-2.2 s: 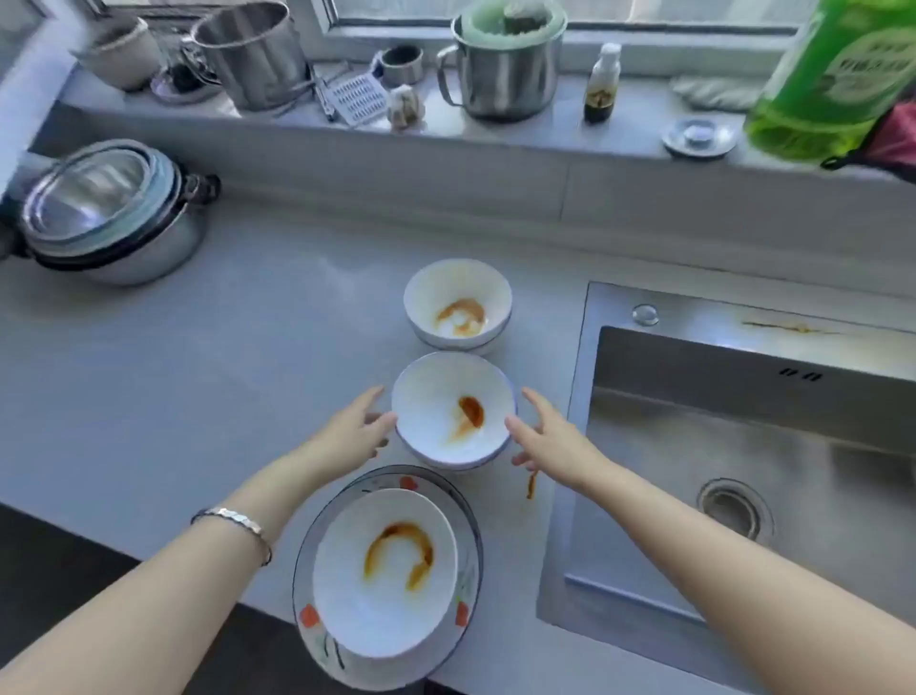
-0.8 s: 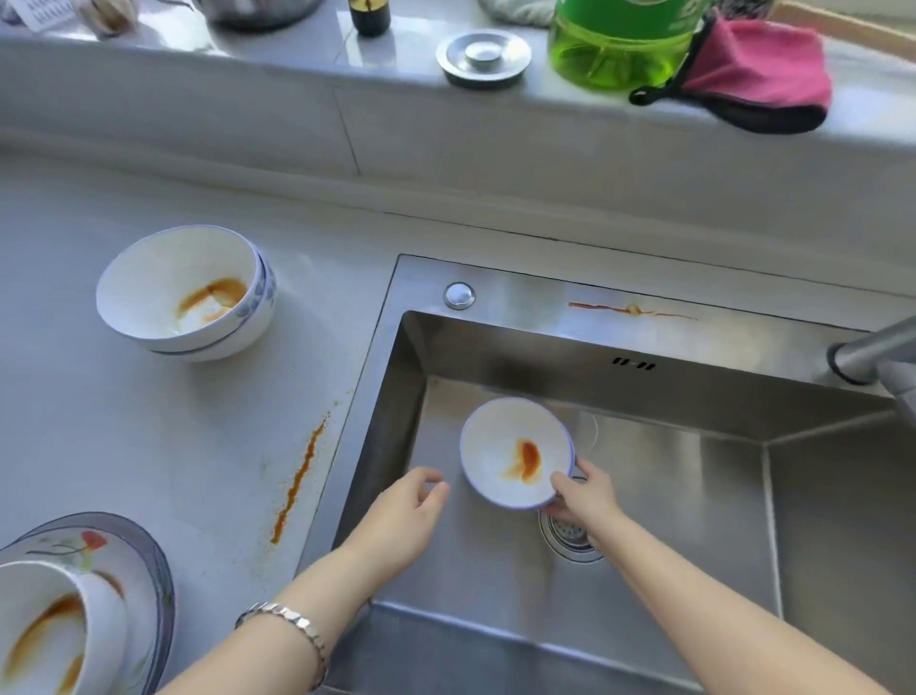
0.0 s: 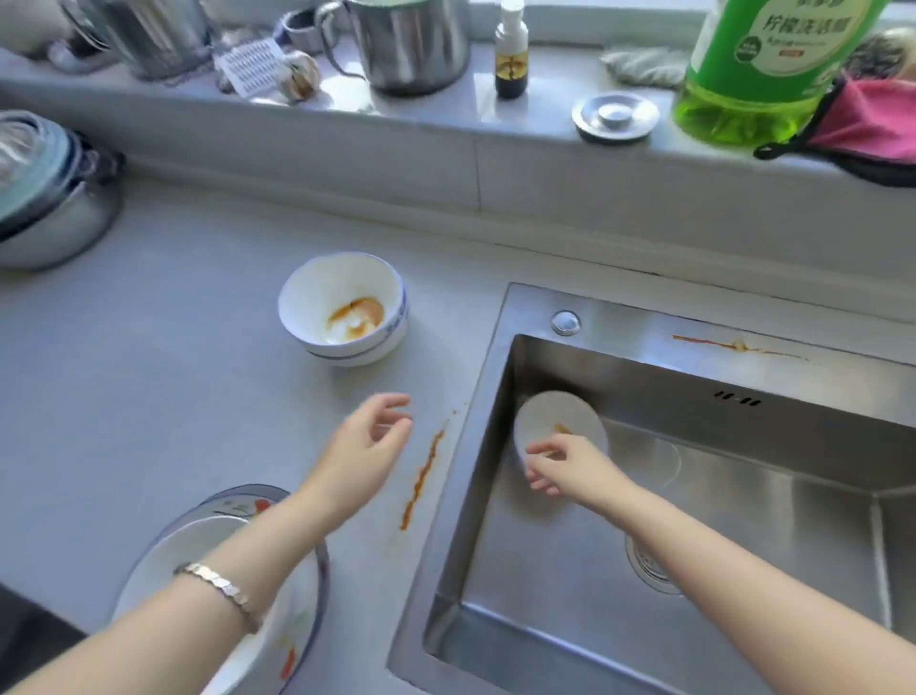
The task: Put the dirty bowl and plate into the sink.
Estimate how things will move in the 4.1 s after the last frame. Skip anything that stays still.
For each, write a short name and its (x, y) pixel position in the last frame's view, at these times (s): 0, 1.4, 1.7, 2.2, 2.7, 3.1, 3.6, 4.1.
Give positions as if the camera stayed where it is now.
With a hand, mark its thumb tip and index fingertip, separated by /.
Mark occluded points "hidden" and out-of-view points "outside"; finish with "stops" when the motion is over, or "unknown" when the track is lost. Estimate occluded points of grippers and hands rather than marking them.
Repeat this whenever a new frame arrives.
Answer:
blue-rimmed white bowl: (341, 301) (654, 538) (696, 524) (671, 472) stops
blue-rimmed white bowl: (361, 350) hidden (678, 580) (623, 580) (540, 579) (431, 578) (431, 578) hidden
plain white bowl: (200, 602) (200, 602) (200, 602) (200, 602) (200, 602) (206, 602) (323, 564) (624, 612)
floral plate: (236, 588) (236, 588) (236, 588) (236, 588) (236, 588) (236, 588) (249, 592) (332, 575)
left hand: (406, 419)/(415, 402) (590, 509)/(590, 493) (578, 510)/(581, 521) (565, 517)/(570, 516) (389, 502)/(404, 490) (115, 558)/(131, 512) (135, 599)/(163, 553) (218, 575)/(238, 538)
right hand: (528, 461)/(523, 454) (704, 602)/(722, 542) (739, 570)/(756, 536) (700, 510)/(712, 487) (482, 554)/(473, 538) (257, 586)/(267, 539) (404, 574)/(372, 521) (695, 653)/(693, 579)

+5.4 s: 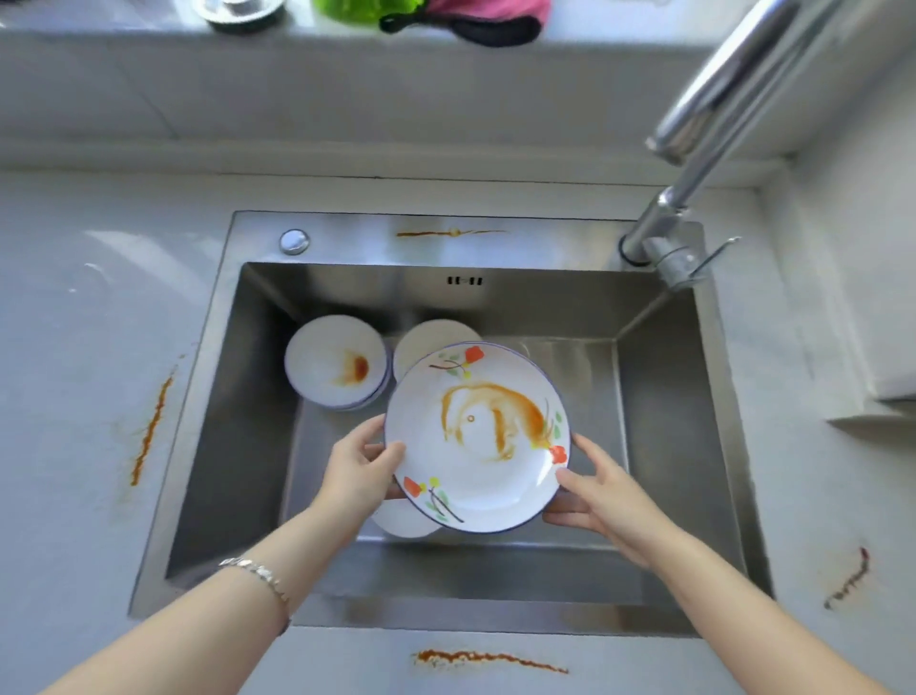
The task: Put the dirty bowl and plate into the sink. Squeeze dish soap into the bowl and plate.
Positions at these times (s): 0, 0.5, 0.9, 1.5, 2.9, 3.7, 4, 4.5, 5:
floral plate: (477, 436) (565, 433) (566, 411) (557, 393) hidden (555, 382) stops
green dish soap pump bottle: (365, 9) (365, 9) (365, 9) (365, 9) outside (434, 343) (542, 503) (643, 524) (632, 513)
left hand: (399, 444)/(400, 417) (498, 428)/(500, 407) (480, 432)/(471, 418) (429, 429)/(428, 416) outside (314, 379)/(331, 168) (541, 595)/(547, 401) (703, 549)/(660, 424) (673, 458)/(621, 387)
right hand: (546, 474)/(556, 429) (616, 482)/(629, 436) (599, 457)/(623, 427) (576, 447)/(598, 423) outside (247, 361)/(397, 152) (479, 602)/(624, 356) (705, 387)/(677, 319) (651, 320)/(632, 316)

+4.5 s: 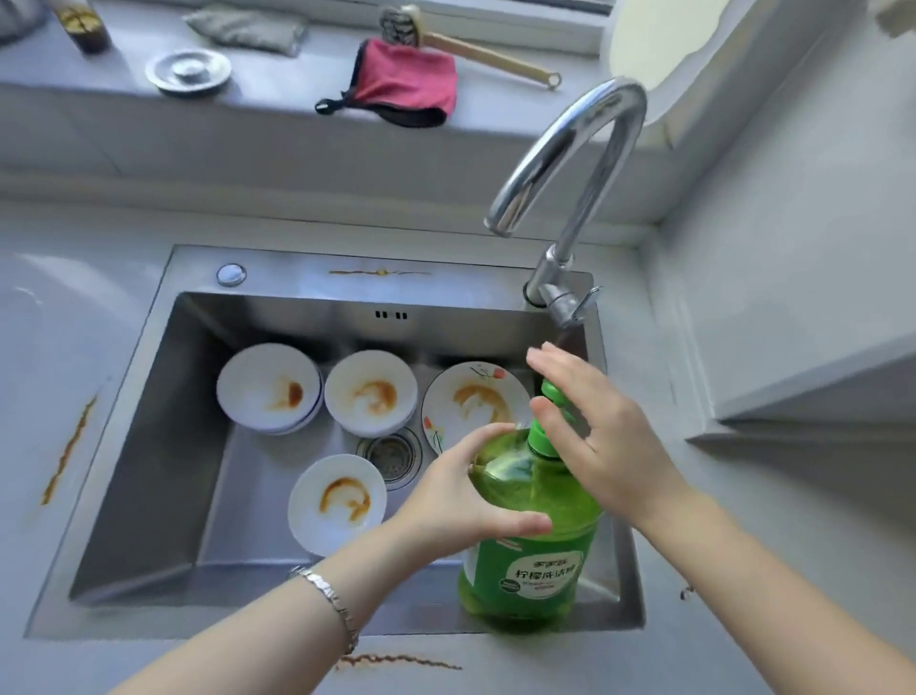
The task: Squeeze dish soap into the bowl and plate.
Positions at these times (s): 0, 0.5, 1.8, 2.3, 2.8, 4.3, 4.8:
green dish soap pump bottle: (530, 527) (529, 522) (398, 515) (404, 519) (324, 512) (273, 654) (300, 693)
left hand: (548, 533)/(525, 434) (536, 462)/(509, 408) (377, 456)/(367, 405) (382, 446)/(363, 403) (288, 452)/(278, 400) (204, 638)/(232, 527) (249, 661)/(282, 568)
right hand: (531, 398)/(521, 348) (522, 350)/(513, 347) (370, 346)/(365, 339) (374, 357)/(370, 350) (283, 342)/(278, 331) (227, 466)/(248, 440) (317, 500)/(313, 489)

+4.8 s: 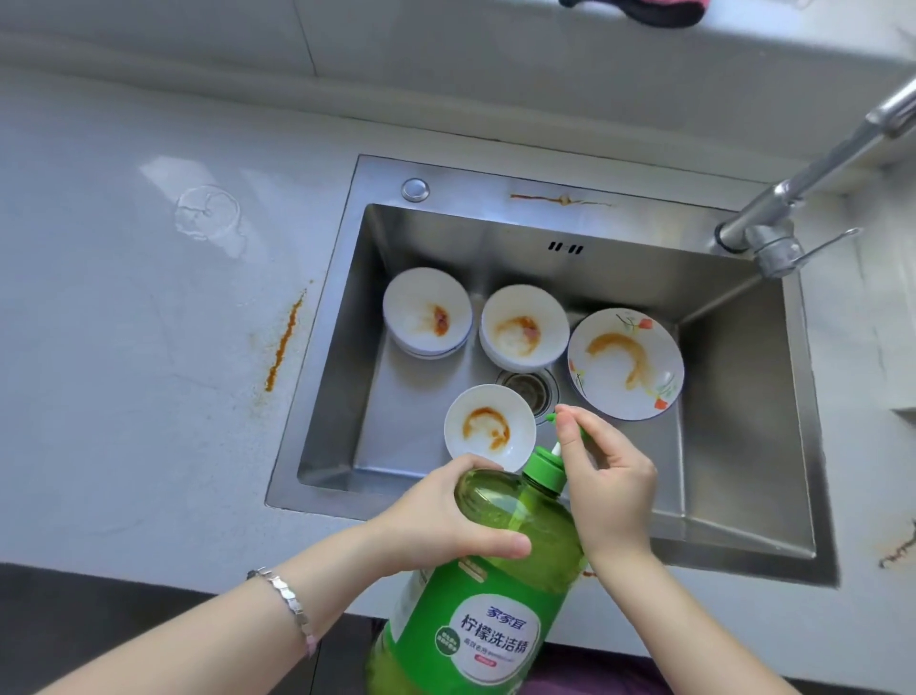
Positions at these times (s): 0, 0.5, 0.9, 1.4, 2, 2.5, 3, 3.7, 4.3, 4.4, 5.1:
floral plate: (625, 363) (625, 363) (625, 363) (625, 363) (621, 366) (633, 386) (617, 446) stops
green dish soap pump bottle: (484, 590) (490, 565) (501, 538) (545, 364) (574, 362) (552, 363) (532, 370) (651, 379) (743, 440) (740, 439) (735, 441)
left hand: (528, 551)/(513, 476) (540, 531)/(521, 461) (558, 503)/(535, 427) (566, 408)/(527, 309) (605, 412)/(557, 329) (570, 405)/(528, 326) (545, 419)/(520, 333) (691, 418)/(649, 311) (759, 413)/(724, 355) (753, 412)/(719, 356) (749, 409)/(713, 357)
right hand: (557, 416)/(557, 405) (566, 414)/(567, 401) (580, 377)/(578, 364) (653, 399)/(651, 388) (650, 409)/(653, 411) (685, 425)/(681, 416) (671, 450)/(667, 443) (750, 311)/(772, 255) (780, 291)/(753, 285) (776, 291)/(749, 286) (754, 307)/(740, 298)

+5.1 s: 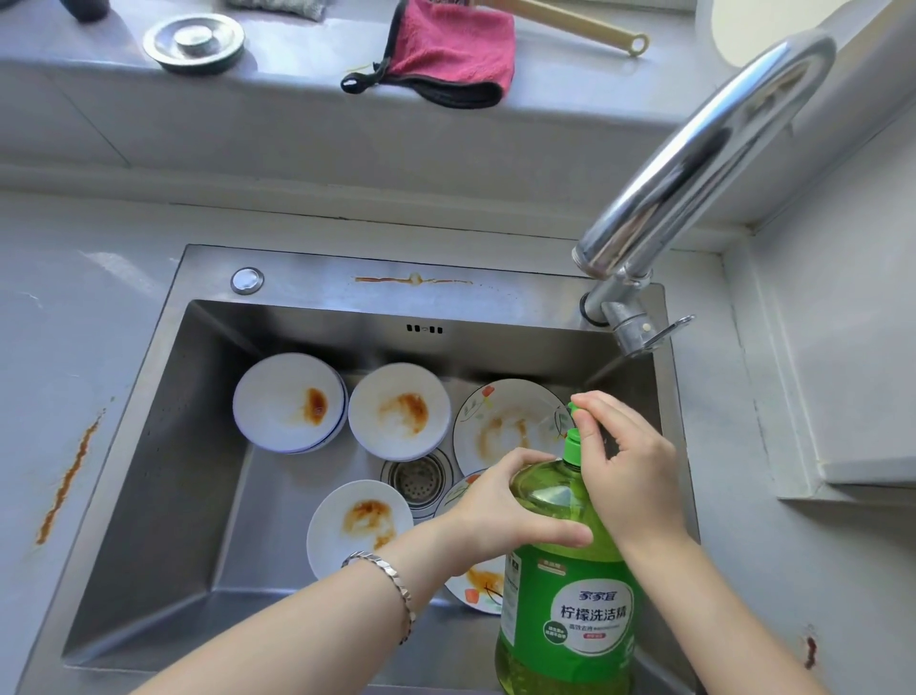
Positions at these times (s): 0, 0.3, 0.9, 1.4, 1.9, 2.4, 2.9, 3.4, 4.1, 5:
blue-rimmed white bowl: (288, 403) (288, 403) (288, 403) (288, 403) (288, 403) (288, 403) (288, 403) (288, 403) (265, 431) (325, 541)
blue-rimmed white bowl: (399, 411) (399, 411) (399, 411) (398, 411) (332, 439) (227, 530) (245, 512) (196, 542) stops
green dish soap pump bottle: (568, 580) (568, 580) (448, 524) (478, 468) (449, 472) (384, 501) (387, 496) (401, 468) (407, 476) (421, 496)
left hand: (585, 536)/(560, 462) (590, 543)/(560, 459) (434, 486)/(415, 436) (362, 436)/(355, 419) (285, 469)/(282, 432) (198, 570)/(199, 532) (238, 545)/(227, 525) (256, 432)/(228, 428) (226, 460)/(211, 435) (265, 542)/(280, 508)
right hand: (584, 412)/(574, 397) (581, 395)/(569, 385) (462, 479)/(472, 466) (480, 446)/(493, 432) (457, 456)/(468, 435) (395, 474)/(403, 452) (401, 474)/(413, 456) (417, 454)/(433, 440) (424, 463)/(433, 443) (438, 480)/(450, 460)

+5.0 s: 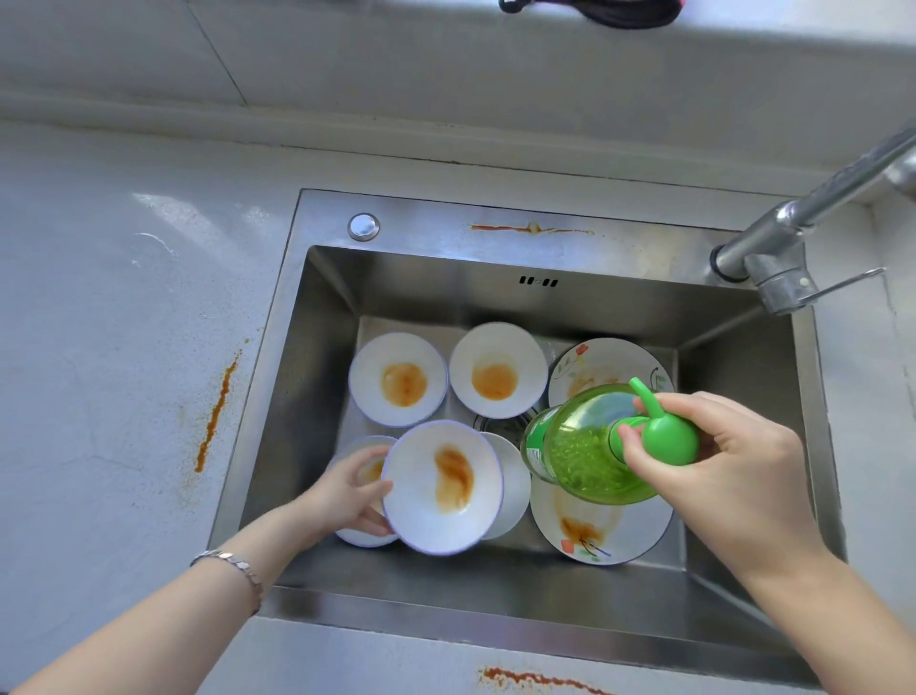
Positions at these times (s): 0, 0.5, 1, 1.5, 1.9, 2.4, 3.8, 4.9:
blue-rimmed white bowl: (442, 486) (419, 502) (416, 503) (409, 497) stops
green dish soap pump bottle: (597, 444) (611, 471) (600, 477) (595, 462) (567, 487) (551, 504) (545, 519) (442, 529)
left hand: (390, 483)/(398, 453) (371, 502)/(378, 471) (374, 491)/(357, 464) (605, 527)/(580, 387) (568, 483)/(548, 398) (555, 539)/(536, 437) (564, 460)/(547, 403) (442, 464)/(439, 396)
right hand: (620, 429)/(626, 410) (635, 452)/(643, 429) (626, 454)/(630, 431) (594, 372)/(611, 359) (575, 310)/(577, 296) (535, 399)/(537, 378) (555, 334)/(556, 323) (427, 321)/(429, 305)

